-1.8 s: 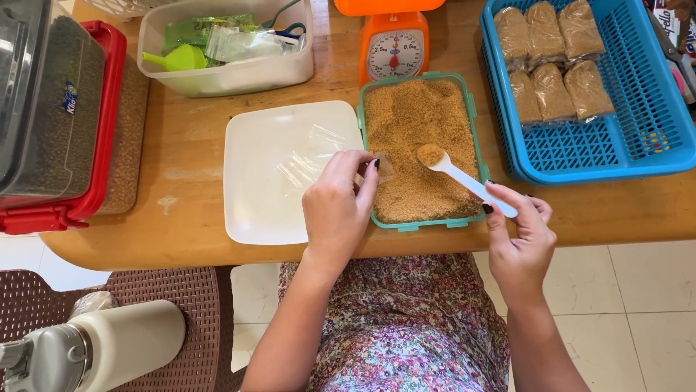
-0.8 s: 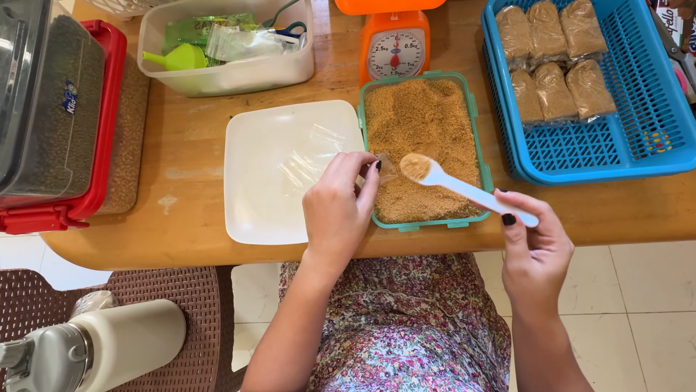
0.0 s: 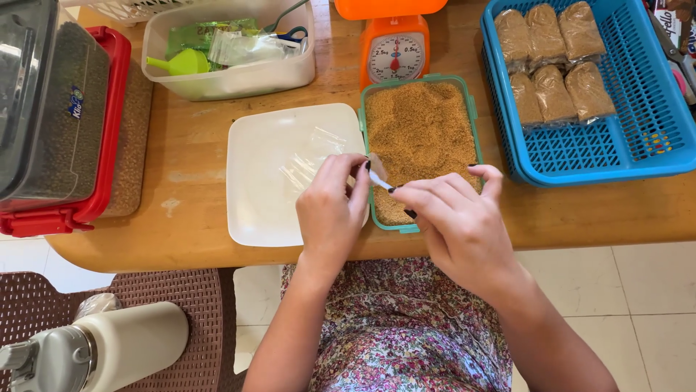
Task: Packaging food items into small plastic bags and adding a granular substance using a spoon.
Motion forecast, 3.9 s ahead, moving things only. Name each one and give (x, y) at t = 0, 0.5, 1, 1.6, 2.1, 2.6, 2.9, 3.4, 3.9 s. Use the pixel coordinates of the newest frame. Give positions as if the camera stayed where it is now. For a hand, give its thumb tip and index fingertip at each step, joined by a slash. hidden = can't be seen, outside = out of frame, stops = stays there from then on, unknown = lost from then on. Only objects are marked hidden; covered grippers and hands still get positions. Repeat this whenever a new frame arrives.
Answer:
white plastic spoon: (385, 185) (490, 183) (447, 159) (466, 180) (471, 182) (449, 194) (430, 189) (434, 183) (455, 196)
right hand: (419, 204)/(395, 198) (520, 210)/(519, 195) (457, 183)/(459, 166) (487, 209)/(490, 193) (498, 204)/(499, 187) (492, 218)/(486, 200) (460, 207)/(452, 190) (470, 213)/(457, 198) (473, 218)/(470, 213)

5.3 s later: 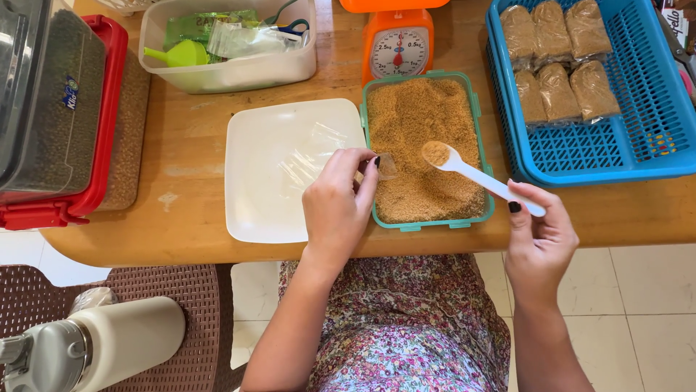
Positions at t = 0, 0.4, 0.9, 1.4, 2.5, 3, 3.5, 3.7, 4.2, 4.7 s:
white plastic spoon: (481, 177) (449, 193) (389, 184) (488, 157) (450, 177) (470, 183) (481, 184) (502, 188) (480, 191) (442, 172)
narrow clear plastic bag: (363, 172) (364, 174) (350, 175) (330, 136) (371, 162) (376, 160) (375, 160) (379, 164) (362, 168) (365, 155)
left hand: (373, 166)/(375, 159) (374, 168)/(376, 162) (360, 162)/(360, 161) (295, 90)/(298, 87) (399, 147)/(402, 143) (400, 143)/(396, 139) (397, 147)/(393, 148) (405, 149)/(401, 149) (414, 160)/(411, 160) (385, 141)/(384, 140)
right hand: (517, 202)/(515, 187) (495, 213)/(488, 196) (421, 204)/(397, 204) (528, 181)/(523, 168) (458, 200)/(460, 183) (493, 207)/(496, 191) (514, 208)/(515, 192) (549, 217)/(552, 200) (523, 213)/(519, 195) (500, 205)/(476, 201)

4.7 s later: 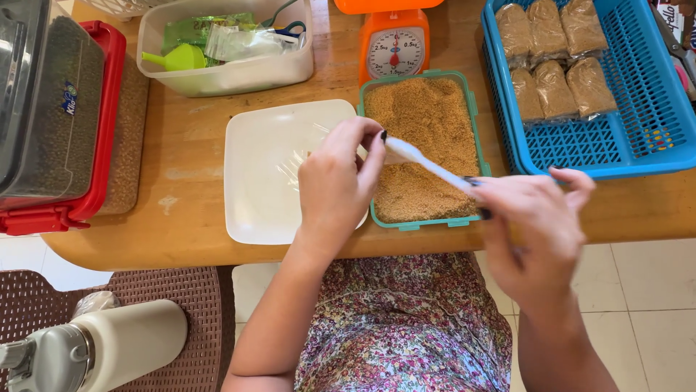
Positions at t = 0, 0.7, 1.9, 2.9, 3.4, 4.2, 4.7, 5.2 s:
white plastic spoon: (437, 170) (428, 174) (487, 191) (473, 162) (464, 172) (461, 179) stops
narrow clear plastic bag: (361, 155) (359, 151) (361, 165) (291, 73) outside outside (403, 25) (404, 109)
left hand: (380, 140)/(379, 139) (373, 135)/(376, 134) (401, 155)/(401, 154) outside outside outside unknown
right hand: (495, 202)/(471, 198) (436, 197)/(436, 185) (534, 219)/(534, 204) (500, 183)/(498, 168) (486, 196)/(484, 178) (483, 207)/(482, 189) (502, 207)/(500, 183) (362, 227)/(368, 158)

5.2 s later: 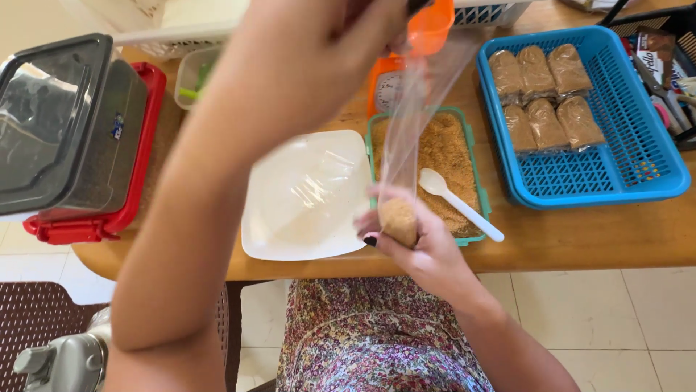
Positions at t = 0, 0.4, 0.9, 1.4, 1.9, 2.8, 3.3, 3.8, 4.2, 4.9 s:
narrow clear plastic bag: (405, 142) (386, 162) (380, 181) (389, 184) (378, 170) (377, 217) (350, 188) (342, 172) (345, 166) (343, 161)
right hand: (366, 246)/(372, 183) (380, 270)/(364, 253) (375, 264)/(360, 273) (371, 264)/(361, 266) (415, 260)/(397, 231) (430, 157)/(426, 163) (434, 156)/(437, 165) (430, 158)/(436, 165) (429, 158)/(432, 165) (425, 157)/(428, 164)

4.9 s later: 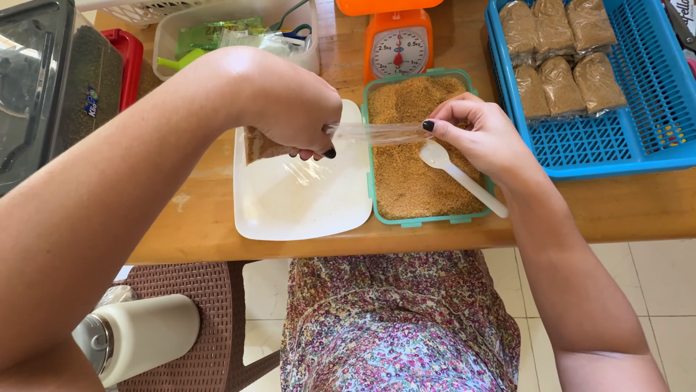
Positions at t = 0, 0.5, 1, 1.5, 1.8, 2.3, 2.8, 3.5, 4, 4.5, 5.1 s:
narrow clear plastic bag: (337, 132) (359, 139) (329, 99) (338, 133) (364, 152) (372, 144) (356, 172) (356, 171) (363, 171) stops
left hand: (323, 151)/(290, 156) (331, 168)/(329, 179) (351, 162)/(363, 155) (347, 157)/(377, 127) (381, 177)/(385, 156) (353, 222)/(369, 118) (372, 178)/(419, 178) (361, 162)/(410, 163) (365, 152)/(409, 152) (367, 152)/(408, 150) (370, 150)/(415, 149)
right hand: (427, 124)/(431, 133) (425, 75)/(438, 86) (405, 163)/(405, 132) (377, 238)/(368, 224) (378, 247)/(370, 225) (385, 250)/(379, 236) (377, 257)/(367, 244) (378, 258)/(366, 256) (382, 249)/(373, 243) (383, 240)/(375, 232) (375, 246)/(371, 249)

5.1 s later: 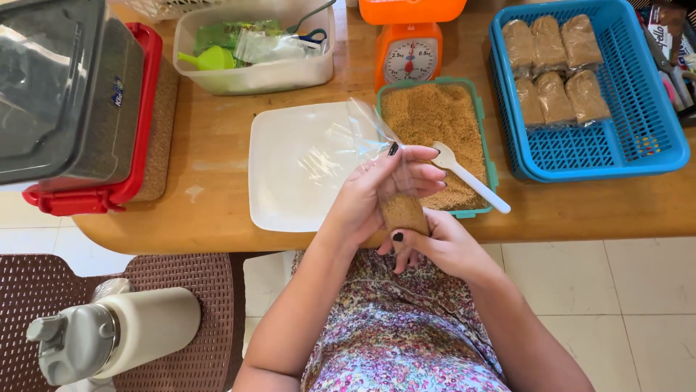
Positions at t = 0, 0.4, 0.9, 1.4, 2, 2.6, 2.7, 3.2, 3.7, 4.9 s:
narrow clear plastic bag: (389, 169) (393, 167) (385, 167) (383, 169) (379, 180) (376, 187) (377, 187) (388, 188) (374, 188) (390, 193)
left hand: (395, 151)/(435, 152) (398, 147)/(437, 149) (394, 149)/(426, 147) (390, 145)/(401, 170) (379, 153)/(390, 177) (372, 155)/(386, 178) (373, 156)/(387, 178) (389, 160)/(402, 182) (368, 152)/(380, 172) (389, 162)/(403, 186)
right hand: (392, 239)/(389, 242) (392, 231)/(388, 231) (400, 214)/(402, 233) (390, 207)/(397, 241) (387, 237)/(378, 217) (400, 230)/(391, 233) (403, 227)/(393, 237) (405, 220)/(399, 240) (406, 237)/(396, 246) (396, 233)/(398, 241)

